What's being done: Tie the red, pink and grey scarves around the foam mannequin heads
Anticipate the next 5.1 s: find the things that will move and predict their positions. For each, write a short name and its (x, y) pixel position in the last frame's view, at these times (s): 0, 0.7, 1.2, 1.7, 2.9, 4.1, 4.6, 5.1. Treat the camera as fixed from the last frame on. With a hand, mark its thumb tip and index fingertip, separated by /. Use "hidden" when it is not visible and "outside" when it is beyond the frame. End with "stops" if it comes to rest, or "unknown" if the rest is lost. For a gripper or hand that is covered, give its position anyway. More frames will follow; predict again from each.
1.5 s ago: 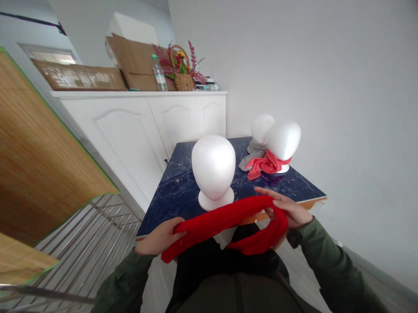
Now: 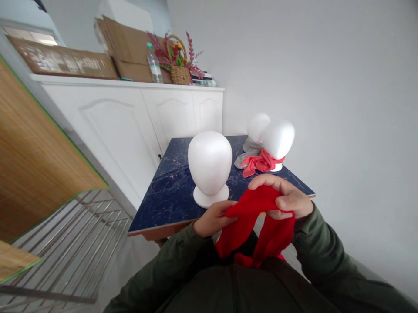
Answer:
red scarf: (260, 207) (243, 205) (221, 173) (181, 143) (214, 203) (214, 205) (251, 197) (281, 191)
white foam mannequin head: (210, 166) (210, 166) (210, 166) (210, 166) (210, 166) (204, 161) (257, 159) (292, 158)
left hand: (241, 217)/(245, 207) (196, 194)/(204, 191) (70, 195)/(88, 199) (158, 133)/(159, 132) unknown
right hand: (276, 199)/(248, 187) (255, 195)/(248, 176) (268, 156)/(264, 151) (239, 151)/(238, 150) (213, 214)/(216, 200) (230, 186)/(226, 186) unknown

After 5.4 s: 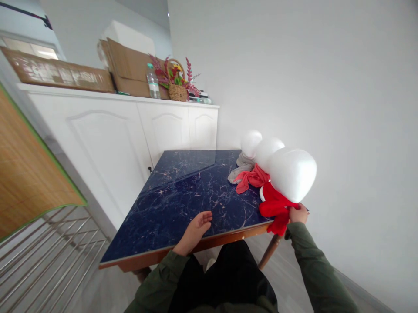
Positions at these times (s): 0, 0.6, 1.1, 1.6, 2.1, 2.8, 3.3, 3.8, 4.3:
left hand: (211, 224)/(211, 214) (212, 220)/(214, 214) (212, 198)/(210, 207) (209, 202)/(211, 206) stops
right hand: (290, 206)/(294, 203) (249, 211)/(250, 208) (206, 192)/(205, 196) (207, 200)/(203, 199) stops

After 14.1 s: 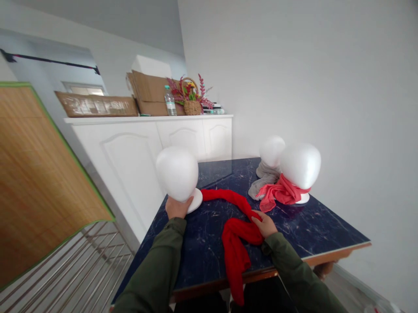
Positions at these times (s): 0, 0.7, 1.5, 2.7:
red scarf: (243, 229) (242, 226) (242, 224) (224, 220)
white foam mannequin head: (178, 176) (169, 170) (177, 165) (179, 165)
left hand: (191, 198)/(175, 193) (179, 189)/(165, 186) (186, 186)/(170, 182) (215, 177)/(214, 171)
right hand: (252, 218)/(249, 212) (250, 217)/(249, 211) (250, 216)/(248, 211) (240, 220)/(228, 216)

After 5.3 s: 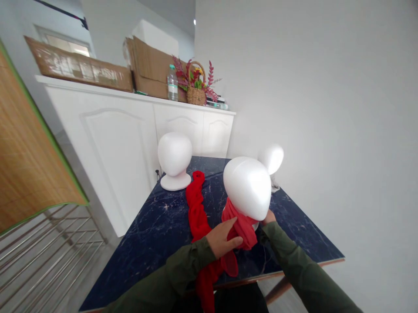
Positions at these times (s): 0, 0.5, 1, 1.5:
pink scarf: (240, 228) (238, 224) (220, 209) (268, 226)
left hand: (241, 240)/(239, 218) (243, 241)/(246, 223) (209, 198)/(211, 195) (220, 210)/(218, 199)
right hand: (256, 202)/(254, 200) (254, 219)/(254, 214) (267, 213)/(264, 210) (281, 213)/(280, 213)

